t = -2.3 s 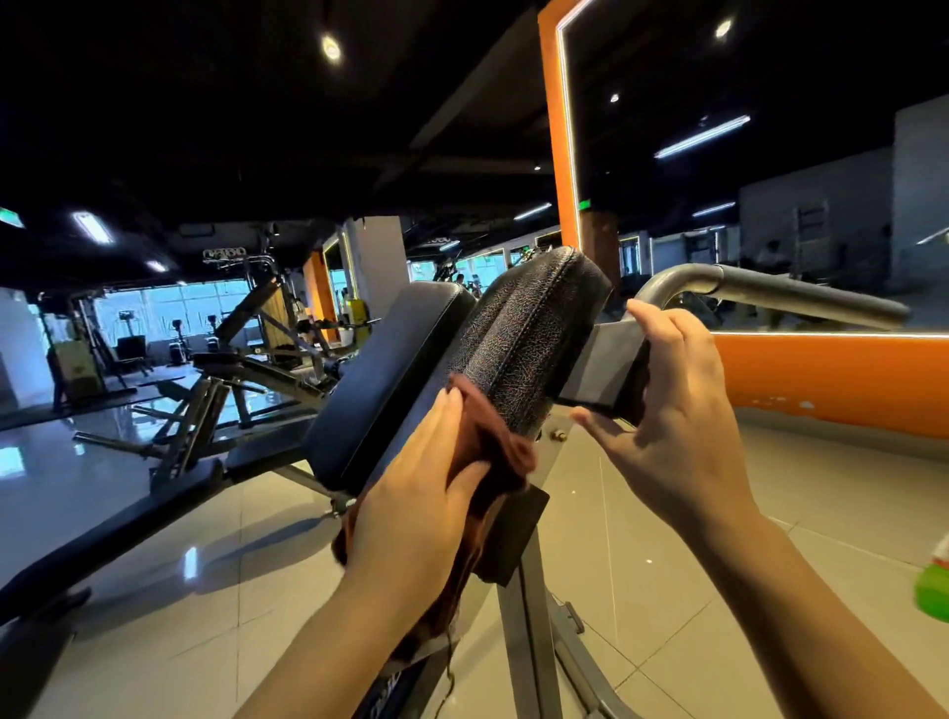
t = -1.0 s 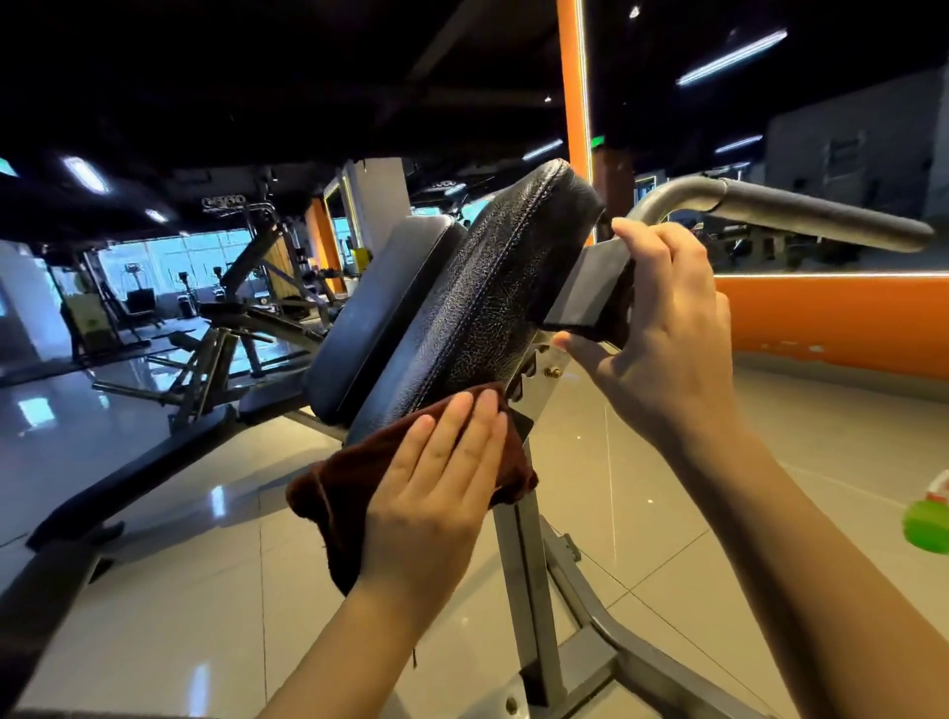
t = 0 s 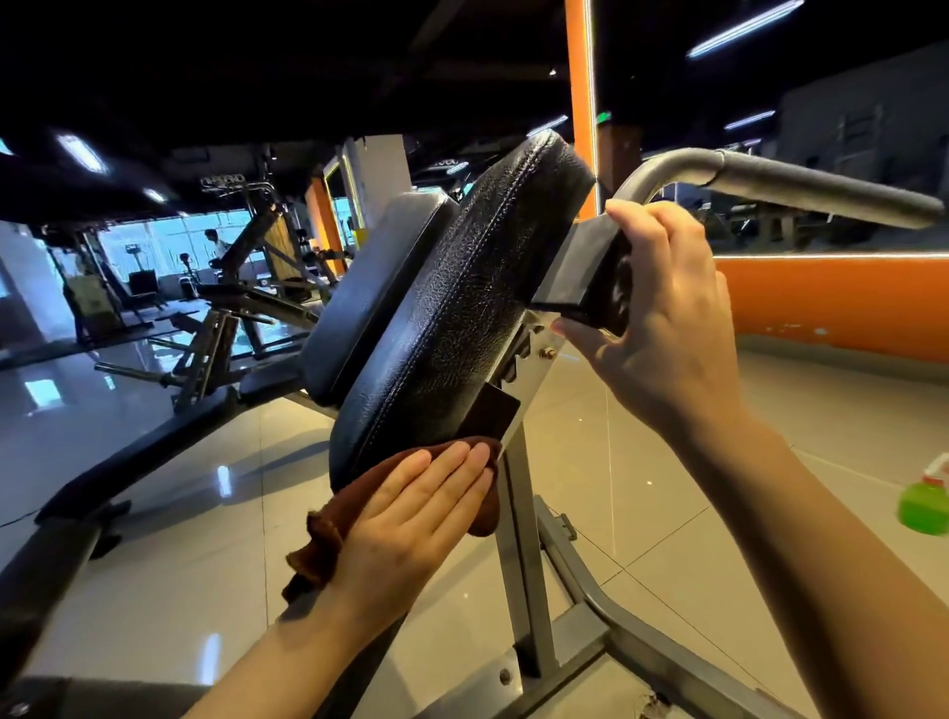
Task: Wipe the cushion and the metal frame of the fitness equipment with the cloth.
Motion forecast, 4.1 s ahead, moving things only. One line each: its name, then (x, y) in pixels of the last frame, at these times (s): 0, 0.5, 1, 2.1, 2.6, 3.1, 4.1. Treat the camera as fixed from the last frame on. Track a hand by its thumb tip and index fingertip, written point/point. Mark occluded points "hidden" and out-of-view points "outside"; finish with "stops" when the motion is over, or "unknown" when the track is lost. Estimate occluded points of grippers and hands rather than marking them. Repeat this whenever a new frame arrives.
dark reddish-brown cloth: (371, 497) (675, 264) (651, 279) (635, 348) (604, 354) (350, 419) (423, 314)
left hand: (447, 486)/(482, 459) (645, 218)/(645, 139) (645, 212)/(619, 134) (616, 290)/(605, 226) (597, 256)/(613, 235) (294, 331)/(303, 278) (428, 296)/(430, 252)
right hand: (552, 321)/(615, 206) (700, 291)/(767, 189) (719, 311)/(781, 209) (705, 208)/(653, 153) (664, 219)/(629, 160) (354, 284)/(345, 251) (502, 268)/(508, 215)

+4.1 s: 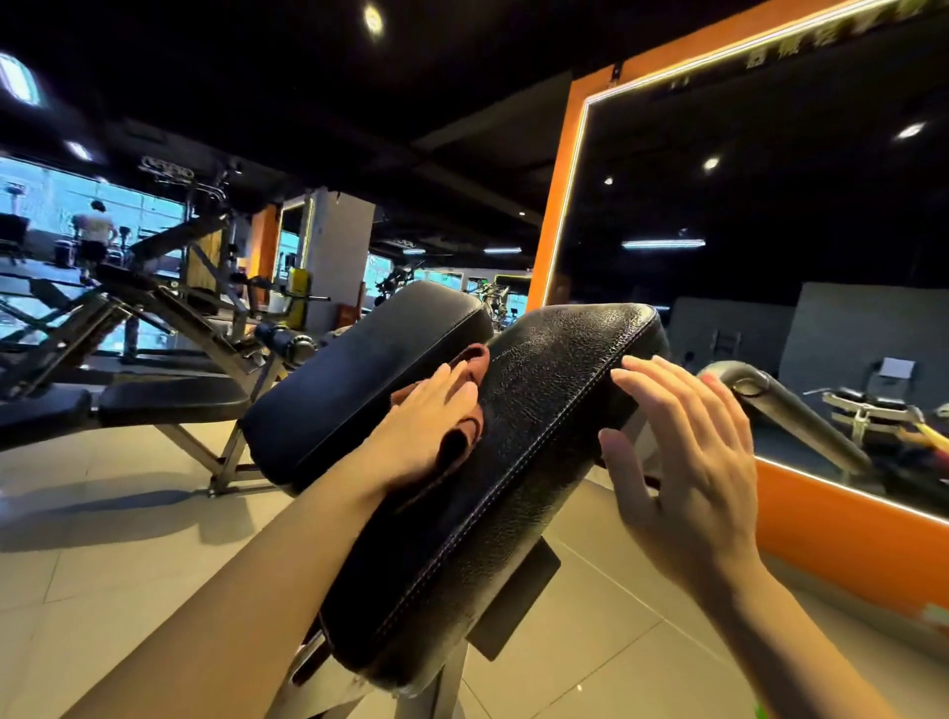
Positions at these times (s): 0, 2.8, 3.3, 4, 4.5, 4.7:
dark reddish-brown cloth: (457, 422) (583, 356) (593, 337) (397, 581) (547, 477) (498, 488)
left hand: (479, 409)/(478, 359) (587, 331)/(609, 293) (596, 306)/(602, 321) (440, 510)/(470, 467) (611, 409)/(601, 312) (552, 503)/(517, 390)
right hand: (606, 423)/(620, 373) (632, 422)/(642, 381) (643, 421)/(655, 379) (631, 425)/(649, 382) (642, 417)/(659, 375) (640, 424)/(654, 379)

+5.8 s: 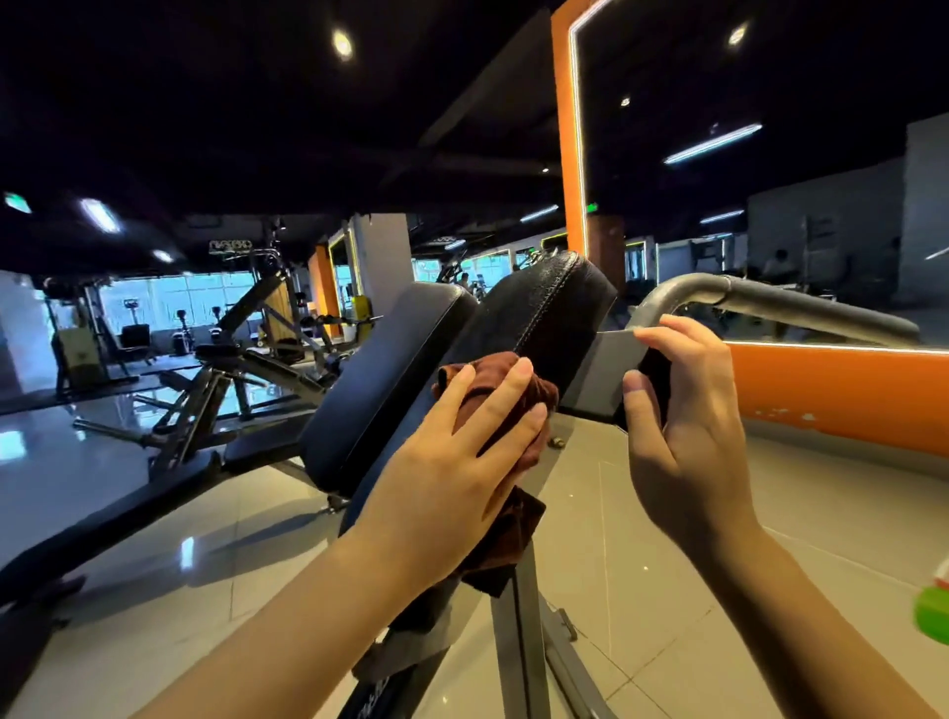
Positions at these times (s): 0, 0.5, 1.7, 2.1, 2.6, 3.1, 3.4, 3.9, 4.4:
dark reddish-brown cloth: (501, 422) (561, 351) (389, 488) (447, 457) (441, 478) (453, 571) (418, 617) (591, 517) (647, 456)
left hand: (513, 467)/(531, 408) (565, 275)/(571, 227) (400, 431)/(411, 386) (493, 447)/(507, 383) (479, 524)/(493, 468) (463, 562)/(473, 495) (439, 624)/(456, 571) (587, 461)/(586, 401) (652, 426)/(668, 368)
right hand: (625, 380)/(634, 333) (622, 380)/(622, 346) (621, 379)/(626, 344) (621, 379)/(623, 349) (629, 382)/(620, 348) (691, 477)/(673, 395) (668, 504)/(653, 423) (691, 491)/(678, 411) (717, 482)/(718, 417)

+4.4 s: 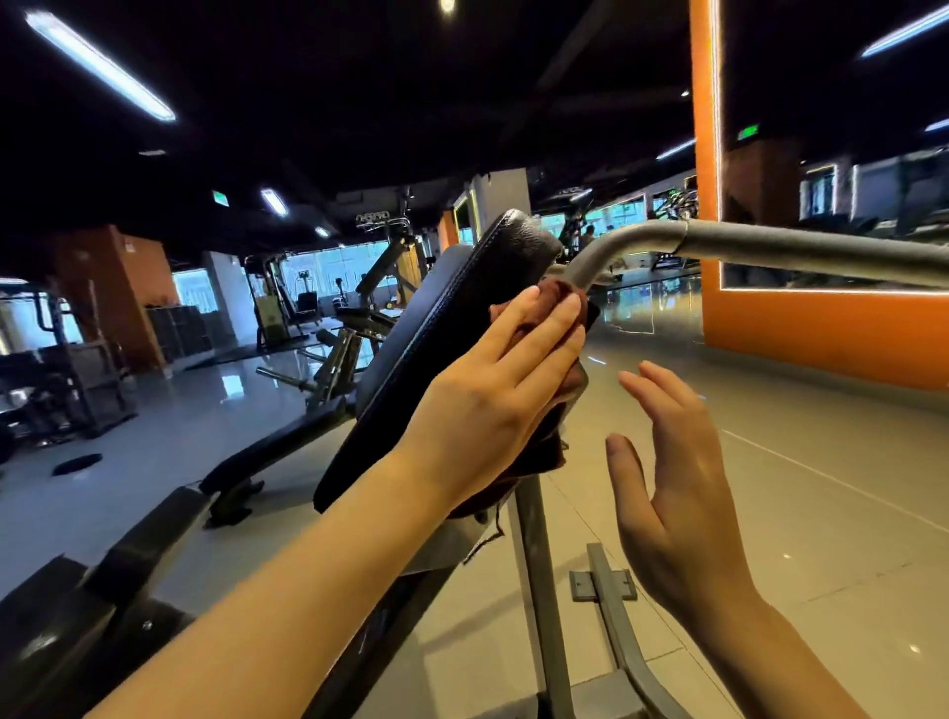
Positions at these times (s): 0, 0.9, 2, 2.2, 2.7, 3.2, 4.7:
dark reddish-brown cloth: (541, 408) (435, 451) (534, 703) (516, 712) (466, 714) outside (547, 663)
left hand: (551, 380)/(571, 324) (443, 457)/(461, 422) (521, 657)/(517, 616) (504, 637)/(500, 619) (457, 652)/(456, 623) (506, 663)/(485, 660) (426, 629)/(425, 630)
right hand: (606, 436)/(617, 373) (568, 417)/(570, 339) (497, 609)/(504, 592) (489, 631)/(519, 609) (503, 686)/(494, 647) (537, 662)/(541, 662) (642, 610)/(647, 607)

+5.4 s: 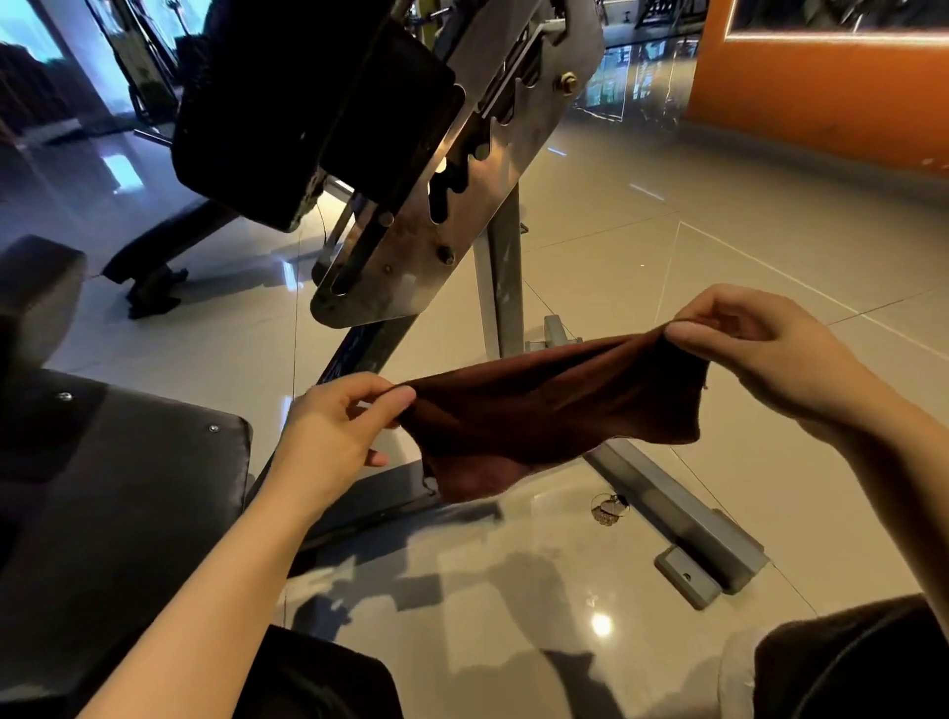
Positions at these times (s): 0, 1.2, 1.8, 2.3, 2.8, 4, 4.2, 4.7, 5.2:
dark reddish-brown cloth: (549, 408) (530, 455) (536, 393) (544, 173) (531, 187) (508, 211) (562, 128) (522, 191) (502, 223)
left hand: (404, 388)/(412, 396) (486, 373)/(531, 397) (484, 366)/(480, 356) (462, 223)/(468, 168) (437, 245)/(456, 197) (434, 250)/(458, 203) (434, 249)/(446, 207) stops
right hand: (667, 325)/(665, 330) (507, 418)/(519, 392) (574, 321)/(565, 316) (485, 204)/(494, 148) (497, 221)/(485, 167) (480, 231)/(466, 207) (517, 135)/(506, 122) (490, 198)/(485, 179) (474, 237)/(454, 226)

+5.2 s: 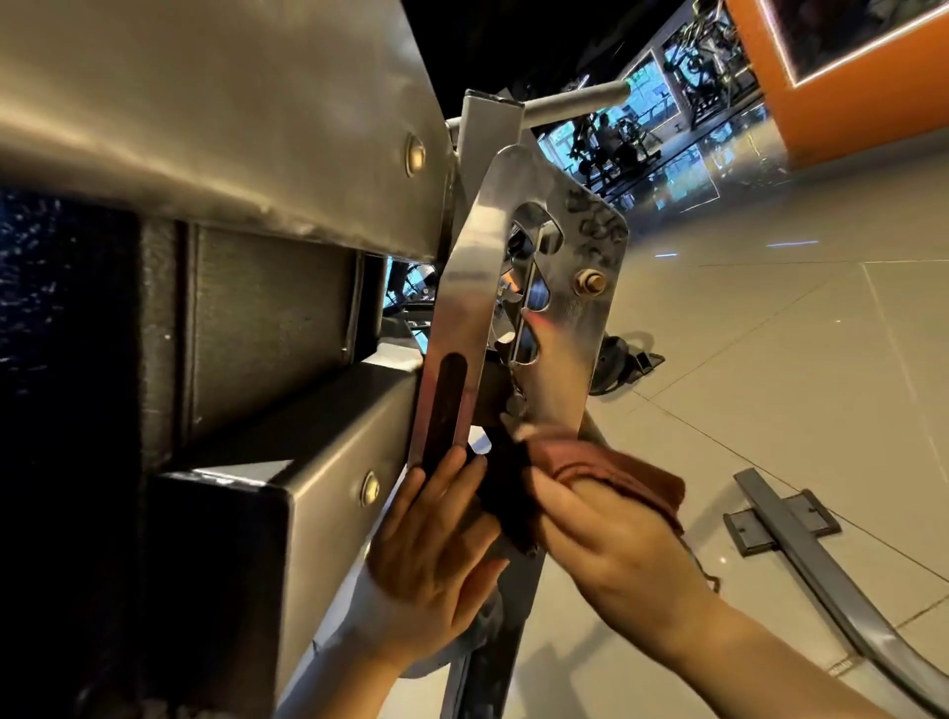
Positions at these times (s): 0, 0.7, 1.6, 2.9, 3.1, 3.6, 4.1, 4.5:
dark reddish-brown cloth: (586, 471) (525, 405) (553, 218) (503, 366) (519, 475) (526, 400) (473, 515) (601, 440)
left hand: (501, 543)/(501, 489) (481, 594)/(454, 503) (524, 578)/(467, 499) (460, 603)/(444, 529) (423, 613)/(407, 575) (413, 639)/(362, 596) (388, 713)/(378, 605) (454, 656)/(408, 576)
right hand: (550, 511)/(521, 497) (481, 459)/(441, 438) (487, 259)/(466, 213) (455, 407)/(436, 363) (483, 553)/(436, 515) (456, 441)/(443, 409) (450, 571)/(426, 531) (550, 475)/(535, 433)

